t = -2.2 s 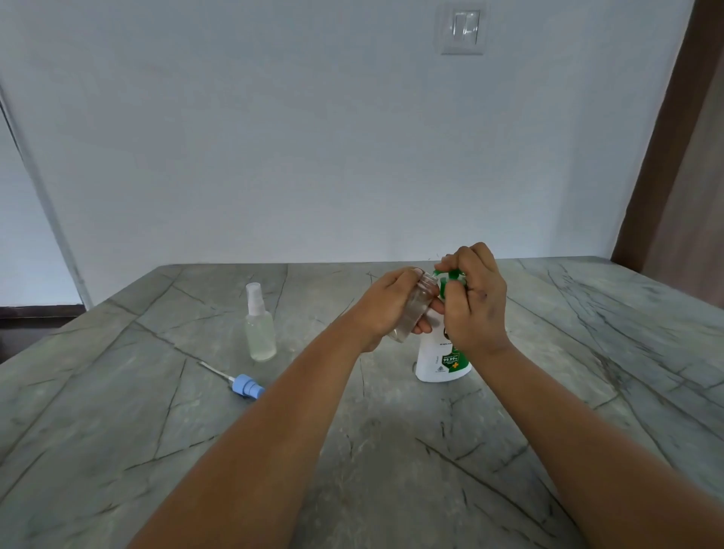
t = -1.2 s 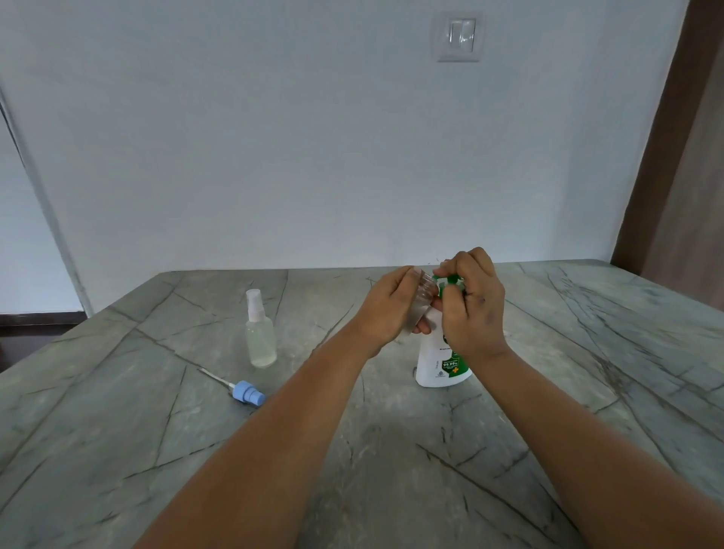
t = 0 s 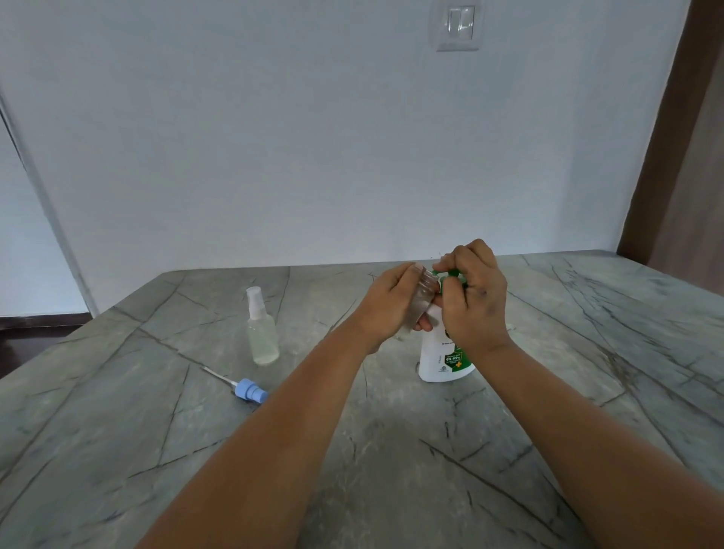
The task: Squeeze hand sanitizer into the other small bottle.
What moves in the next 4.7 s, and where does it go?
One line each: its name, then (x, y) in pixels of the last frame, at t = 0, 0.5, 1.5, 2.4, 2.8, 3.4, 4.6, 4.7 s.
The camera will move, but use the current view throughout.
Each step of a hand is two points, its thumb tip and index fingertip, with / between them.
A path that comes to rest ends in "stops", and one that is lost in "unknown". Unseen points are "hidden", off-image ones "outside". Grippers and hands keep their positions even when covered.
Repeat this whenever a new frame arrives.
right hand: (455, 276)/(442, 273) (454, 277)/(439, 271) (454, 276)/(440, 267) (456, 280)/(442, 258) (454, 279)/(442, 270) (453, 280)/(441, 272) (450, 282)/(440, 264) (452, 282)/(442, 262)

